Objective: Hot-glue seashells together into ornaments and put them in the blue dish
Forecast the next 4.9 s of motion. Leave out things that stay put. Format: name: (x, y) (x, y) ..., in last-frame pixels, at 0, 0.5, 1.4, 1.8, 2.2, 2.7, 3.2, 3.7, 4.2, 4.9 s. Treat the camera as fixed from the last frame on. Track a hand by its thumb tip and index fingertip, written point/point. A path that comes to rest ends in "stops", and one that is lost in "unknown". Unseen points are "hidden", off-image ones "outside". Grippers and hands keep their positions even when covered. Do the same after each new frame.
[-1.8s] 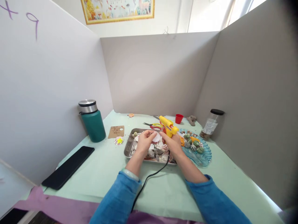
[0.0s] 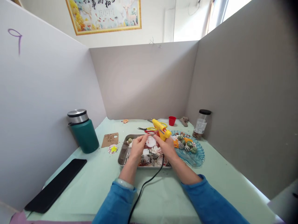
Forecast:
yellow hot glue gun: (162, 129) (163, 129) (162, 129) (156, 138) stops
white seashell ornament piece: (151, 141) (151, 140) (150, 141) (139, 135) stops
left hand: (150, 135)/(151, 137) (151, 136)/(150, 137) (151, 137)/(149, 137) (138, 132)/(136, 133) (140, 133)/(137, 133) (143, 134)/(140, 134) stops
right hand: (155, 135)/(155, 134) (154, 134)/(156, 133) (154, 135)/(155, 134) (151, 144)/(151, 143) (151, 145)/(150, 144) (152, 145)/(150, 144) (153, 144)/(151, 144) stops

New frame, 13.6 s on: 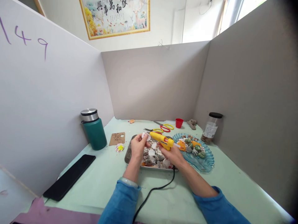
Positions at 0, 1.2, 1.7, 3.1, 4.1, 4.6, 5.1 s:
white seashell ornament piece: (145, 136) (144, 136) (145, 136) (146, 137) (145, 136) (144, 137) (153, 140)
left hand: (148, 134)/(147, 135) (147, 135)/(147, 136) (149, 135)/(147, 137) (149, 135)/(147, 137) (149, 135)/(148, 137) (146, 135)/(143, 136) (155, 138)/(153, 139)

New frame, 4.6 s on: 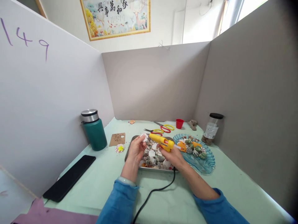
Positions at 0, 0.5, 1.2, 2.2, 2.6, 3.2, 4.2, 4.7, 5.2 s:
yellow hot glue gun: (164, 140) (167, 138) (171, 135) (169, 136) (175, 134) (171, 136) stops
white seashell ornament piece: (144, 138) (153, 141) (157, 142) (157, 142) (162, 143) stops
left hand: (146, 135)/(144, 136) (156, 139)/(153, 140) (160, 140)/(156, 142) (158, 139)/(155, 140) (161, 143)/(158, 142) (159, 140)/(157, 142) (159, 140)/(160, 145) (162, 143)/(159, 147) (162, 143)/(161, 145)

